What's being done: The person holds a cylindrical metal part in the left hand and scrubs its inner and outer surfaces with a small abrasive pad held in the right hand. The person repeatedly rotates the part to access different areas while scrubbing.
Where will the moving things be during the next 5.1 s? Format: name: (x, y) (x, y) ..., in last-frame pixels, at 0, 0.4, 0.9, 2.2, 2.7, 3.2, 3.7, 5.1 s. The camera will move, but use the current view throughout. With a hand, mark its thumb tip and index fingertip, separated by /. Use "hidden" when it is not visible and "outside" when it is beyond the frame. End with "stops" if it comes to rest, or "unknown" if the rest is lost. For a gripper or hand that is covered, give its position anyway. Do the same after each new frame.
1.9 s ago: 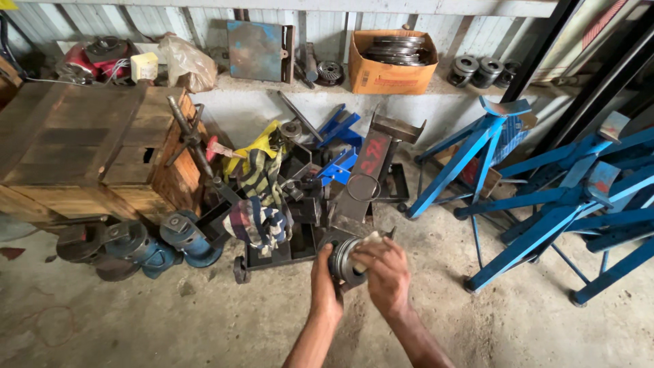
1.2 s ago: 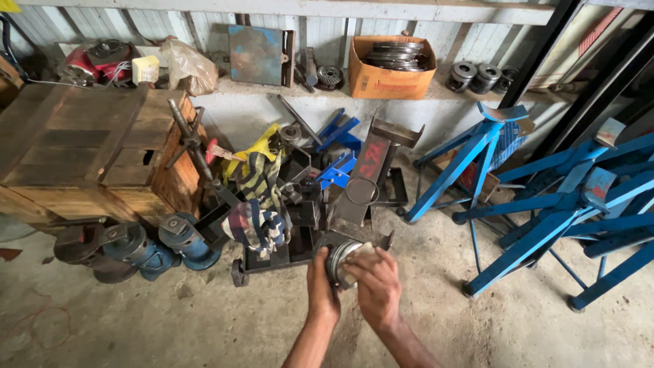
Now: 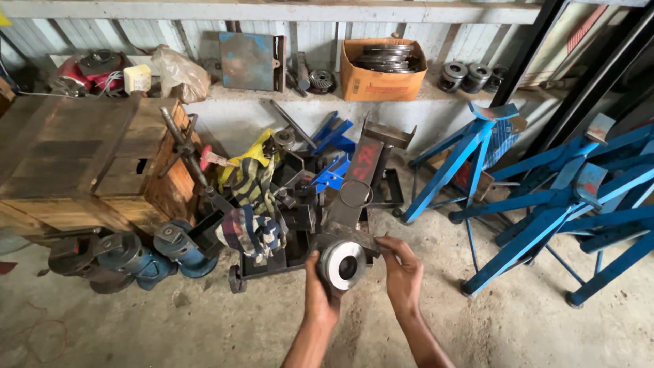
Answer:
cylindrical metal piston: (341, 265) (337, 256) (356, 256) (342, 274) stops
small abrasive sandpaper piece: (379, 244) (372, 257) (397, 252) (363, 254) (355, 263) (355, 262) (363, 252) (360, 251)
left hand: (313, 254)/(332, 245) (307, 252)/(331, 239) (324, 253)/(345, 246) (324, 253)/(339, 249) (320, 251)/(333, 244) stops
right hand: (382, 248)/(379, 239) (373, 258)/(372, 248) (390, 250)/(388, 239) (367, 260)/(350, 259) (362, 280)/(343, 270) (358, 266)/(340, 265) (371, 268)/(352, 260) (368, 268)/(350, 259)

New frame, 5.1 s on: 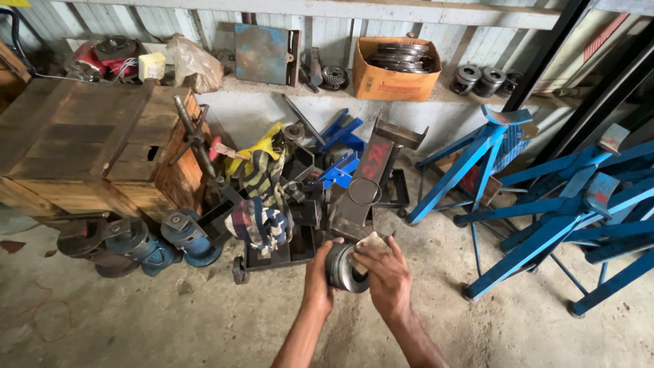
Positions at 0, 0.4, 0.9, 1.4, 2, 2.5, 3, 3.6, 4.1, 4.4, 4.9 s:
small abrasive sandpaper piece: (368, 248) (368, 249) (367, 250) (368, 251) (351, 264) (359, 262) (362, 258) (352, 269) (355, 263) stops
left hand: (327, 244)/(342, 239) (327, 244)/(341, 239) (329, 245)/(341, 240) (330, 244)/(343, 238) (322, 243)/(339, 238) (325, 246)/(338, 243) (320, 245)/(335, 240) (324, 244)/(341, 247) stops
right hand: (375, 266)/(358, 256) (375, 265)/(358, 254) (373, 267)/(357, 255) (376, 272)/(358, 258) (352, 284)/(339, 279) (363, 273)/(343, 269) (368, 263)/(347, 262) (355, 286)/(341, 284) (359, 282)/(343, 279) (366, 276)/(346, 277) (361, 282)/(344, 275)

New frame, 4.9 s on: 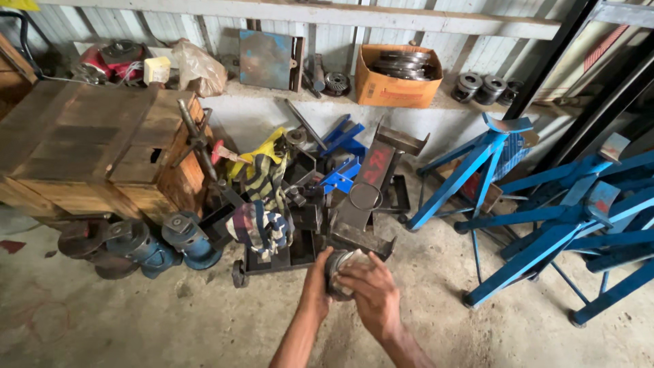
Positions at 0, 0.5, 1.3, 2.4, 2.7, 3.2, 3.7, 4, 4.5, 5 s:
small abrasive sandpaper piece: (354, 267) (356, 267) (381, 251) (389, 249) (382, 254) (366, 269) (362, 278) (366, 272) (373, 262) (364, 275)
left hand: (327, 251)/(342, 255) (327, 252)/(341, 253) (317, 250)/(336, 241) (324, 253)/(341, 246) (323, 253)/(340, 246) (325, 255)/(340, 244) (322, 257)/(334, 239) (323, 259)/(334, 241) (324, 260)/(337, 241) (323, 256)/(333, 237)
right hand: (358, 287)/(342, 280) (360, 275)/(342, 276) (382, 262)/(379, 252) (399, 254)/(394, 240) (378, 265)/(375, 254) (376, 278)/(364, 259) (368, 284)/(357, 266) (373, 280)/(362, 260) (376, 272)/(371, 257) (366, 278)/(361, 263)

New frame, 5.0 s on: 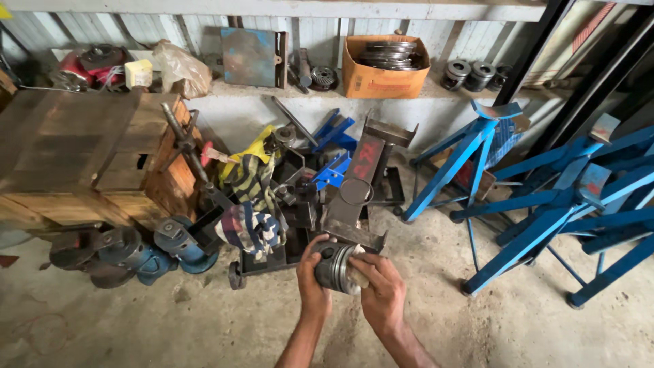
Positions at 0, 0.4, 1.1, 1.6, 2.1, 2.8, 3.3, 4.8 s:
cylindrical metal piston: (337, 267) (335, 266) (337, 266) (337, 269) (335, 266) (336, 263) (364, 270) (339, 273)
small abrasive sandpaper piece: (358, 272) (355, 272) (361, 256) (364, 259) (356, 264) (380, 250) (400, 243) (356, 260)
left hand: (316, 255)/(325, 235) (313, 256)/(322, 237) (314, 256)/(323, 236) (317, 256)/(325, 238) (314, 257)/(321, 237) (304, 258)/(318, 232) (335, 255)/(354, 248) (315, 252)/(326, 242)
right hand: (360, 275)/(353, 260) (356, 275)/(350, 262) (366, 259)/(359, 247) (361, 264)/(356, 250) (356, 267)/(351, 258) (371, 259)/(370, 251) (395, 248)/(394, 244) (361, 267)/(353, 254)

